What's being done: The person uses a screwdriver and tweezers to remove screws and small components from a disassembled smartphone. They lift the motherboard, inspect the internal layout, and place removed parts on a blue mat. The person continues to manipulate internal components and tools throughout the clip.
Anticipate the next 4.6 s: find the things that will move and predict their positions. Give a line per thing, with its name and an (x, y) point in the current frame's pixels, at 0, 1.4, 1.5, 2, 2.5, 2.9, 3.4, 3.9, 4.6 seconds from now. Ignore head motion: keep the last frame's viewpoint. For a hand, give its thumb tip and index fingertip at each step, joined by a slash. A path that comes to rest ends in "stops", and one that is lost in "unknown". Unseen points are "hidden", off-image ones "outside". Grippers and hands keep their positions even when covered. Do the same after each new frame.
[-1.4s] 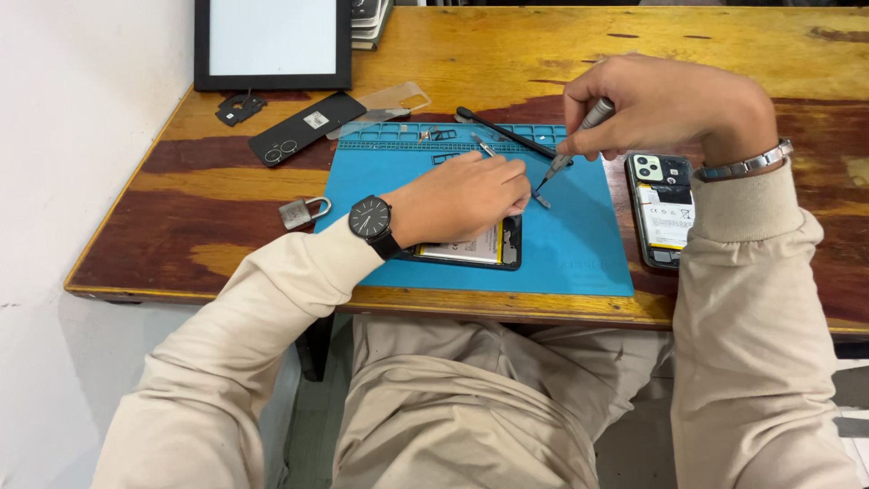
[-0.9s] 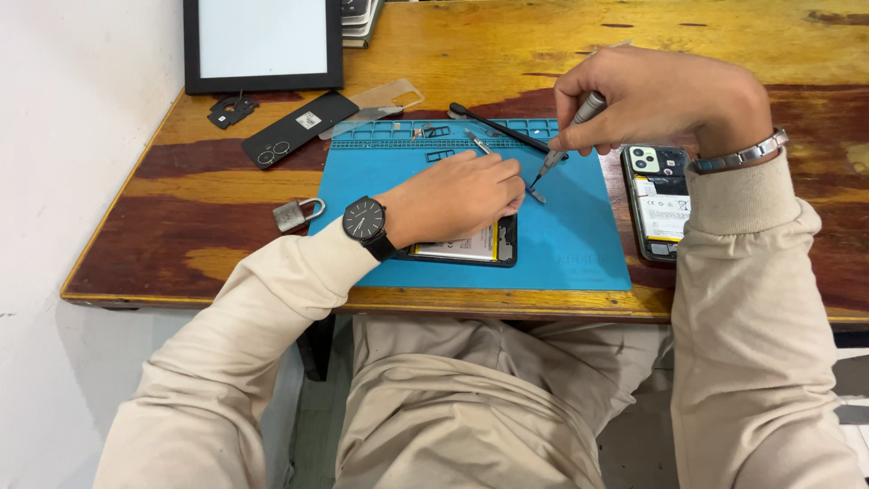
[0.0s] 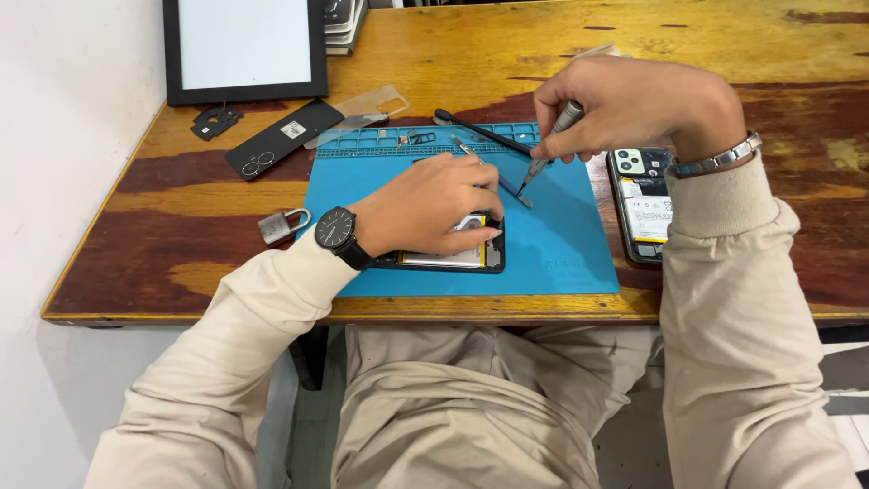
silver precision screwdriver: (554, 139) (549, 141) (548, 142) (543, 149) (541, 121) (542, 107) (543, 112) (545, 107) (536, 88)
left hand: (494, 239)/(490, 223) (494, 215)/(495, 209) (494, 213)/(497, 208) (491, 222)/(484, 213) (482, 153)/(481, 172) (467, 166)/(458, 170) (468, 177)/(463, 178) (502, 203)/(499, 191) (454, 118)/(459, 137)
right hand: (536, 159)/(557, 145) (539, 158)/(555, 145) (534, 162)/(550, 149) (528, 167)/(543, 157) (532, 137)/(538, 130) (536, 119)/(541, 104) (535, 126)/(543, 113) (537, 121)/(543, 106) (520, 103)/(532, 82)

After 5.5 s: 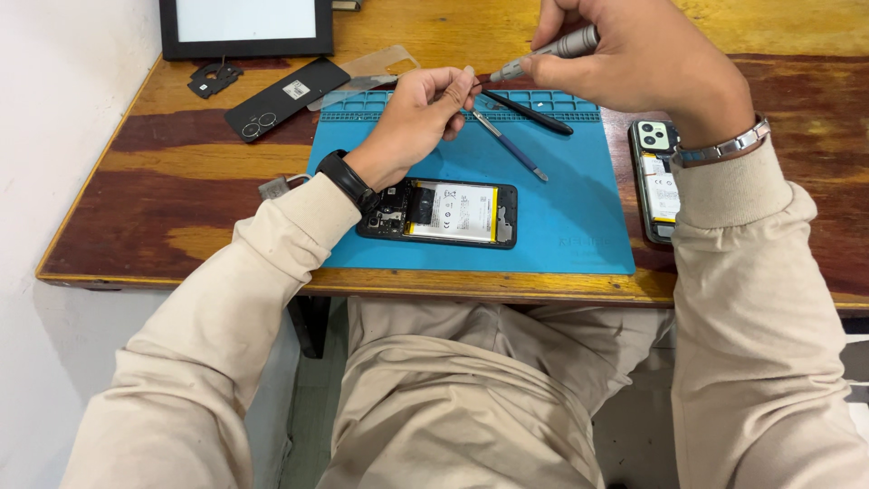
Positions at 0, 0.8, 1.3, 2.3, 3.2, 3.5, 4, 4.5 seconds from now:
silver precision screwdriver: (553, 52) (553, 54) (553, 54) (557, 115) (543, 129) (542, 131) (538, 130) (534, 133)
left hand: (471, 73)/(482, 101) (474, 77)/(477, 109) (474, 76)/(474, 110) (502, 155)/(517, 181) (501, 171)/(507, 190) (501, 170)/(507, 190) (503, 158)/(505, 188) (453, 63)/(477, 106)
right hand: (527, 70)/(545, 49) (539, 65)/(549, 50) (534, 66)/(545, 50) (550, 135)/(558, 115) (540, 150)/(548, 134) (539, 153)/(547, 138) (532, 150)/(541, 135) (524, 147)/(519, 135)

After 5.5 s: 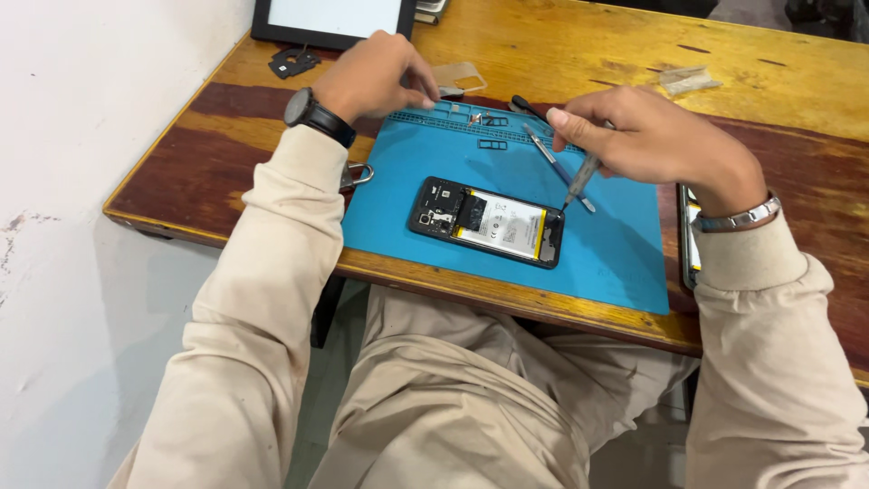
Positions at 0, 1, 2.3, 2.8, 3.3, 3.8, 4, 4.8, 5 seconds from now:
silver precision screwdriver: (592, 163) (590, 159) (603, 160) (608, 104) (602, 92) stops
left hand: (430, 106)/(434, 92) (446, 129)/(438, 122) (530, 117)/(522, 124) (527, 107)/(525, 130) (515, 88)/(520, 113) stops
right hand: (553, 120)/(562, 149) (547, 125)/(567, 134) (580, 160)/(572, 152) (585, 83)/(594, 83) (583, 77)/(591, 80) stops

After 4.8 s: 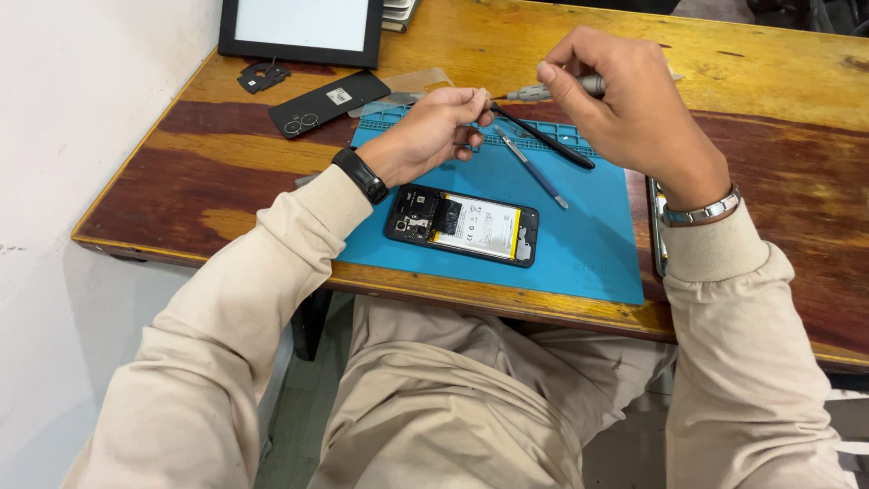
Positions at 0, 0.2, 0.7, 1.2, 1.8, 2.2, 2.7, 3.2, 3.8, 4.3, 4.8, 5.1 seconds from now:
silver precision screwdriver: (565, 90) (564, 91) (561, 93) (559, 90) (451, 148) (448, 151) (448, 155) (447, 161) (436, 172) (436, 166) (466, 153) (466, 147)
left hand: (485, 89)/(483, 117) (485, 93)/(487, 117) (488, 100)/(489, 121) (481, 112)/(479, 127) (453, 251)/(424, 208) (455, 258)/(428, 213) (452, 254)/(427, 212) (452, 249)/(425, 213) (449, 246)/(427, 209) (384, 163)/(387, 117) (416, 88)/(423, 78) (409, 117)/(411, 104)
right hand: (544, 73)/(557, 76) (544, 74)/(554, 77) (539, 78)/(551, 78) (528, 65)/(534, 81) (411, 137)/(426, 145) (411, 143)/(425, 145) (413, 146)/(427, 148) (416, 160)/(421, 156) (383, 168)/(396, 168) (386, 127)/(399, 169) (432, 113)/(443, 125) (439, 97)/(450, 133)

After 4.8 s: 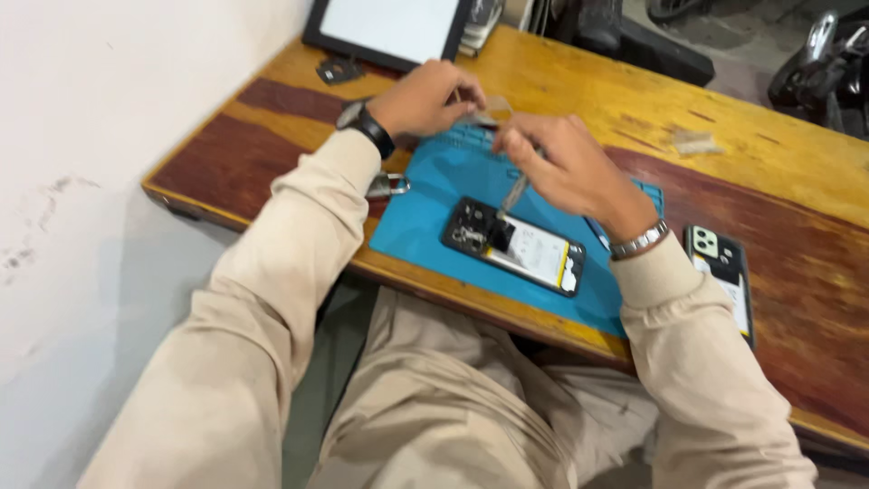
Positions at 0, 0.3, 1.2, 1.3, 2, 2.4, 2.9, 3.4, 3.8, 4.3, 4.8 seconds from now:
silver precision screwdriver: (524, 178) (523, 173) (518, 181) (520, 180) (505, 195) (512, 178) (579, 122) (562, 124) (569, 126) (557, 139) (499, 166)
left hand: (472, 107)/(480, 99) (459, 134)/(463, 122) (454, 142)/(448, 134) (457, 136)/(450, 130) (481, 109)/(473, 109) (496, 107)/(493, 116) (499, 109)/(496, 124) (502, 108)/(501, 127) (510, 117)/(503, 134) (492, 164)/(490, 156) (442, 225)/(457, 200)
right hand: (505, 137)/(501, 148) (513, 123)/(505, 156) (496, 134)/(501, 170) (493, 140)/(497, 168) (463, 167)/(486, 196) (462, 161)/(493, 178) (575, 73)/(579, 109) (549, 88)/(566, 117) (565, 76)/(572, 110) (559, 78)/(552, 112) (485, 109)/(486, 134)

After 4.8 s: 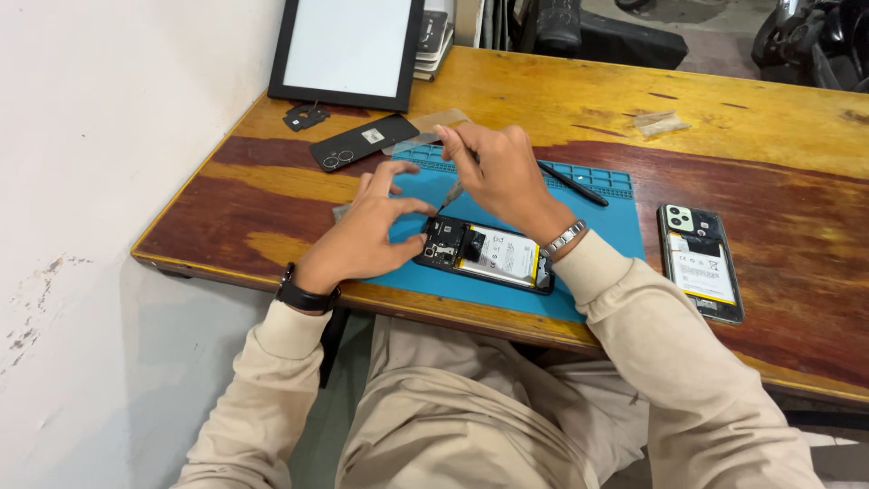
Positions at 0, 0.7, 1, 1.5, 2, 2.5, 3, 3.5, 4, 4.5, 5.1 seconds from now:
left hand: (421, 242)/(433, 216) (412, 436)/(417, 437) (469, 332)/(469, 334) (470, 336)/(468, 331) (366, 164)/(363, 181) (451, 152)/(458, 139) (443, 140)/(441, 134) (414, 155)/(422, 145) (425, 173)/(425, 162) (426, 162)/(422, 162) (426, 162)/(427, 153)
right hand: (439, 130)/(448, 151) (432, 144)/(460, 164) (432, 149)/(465, 167) (431, 151)/(463, 170) (425, 175)/(447, 178) (420, 154)/(443, 153) (415, 146)/(419, 169) (420, 131)/(441, 182) (429, 124)/(450, 173) (434, 131)/(454, 157) (439, 131)/(460, 170)

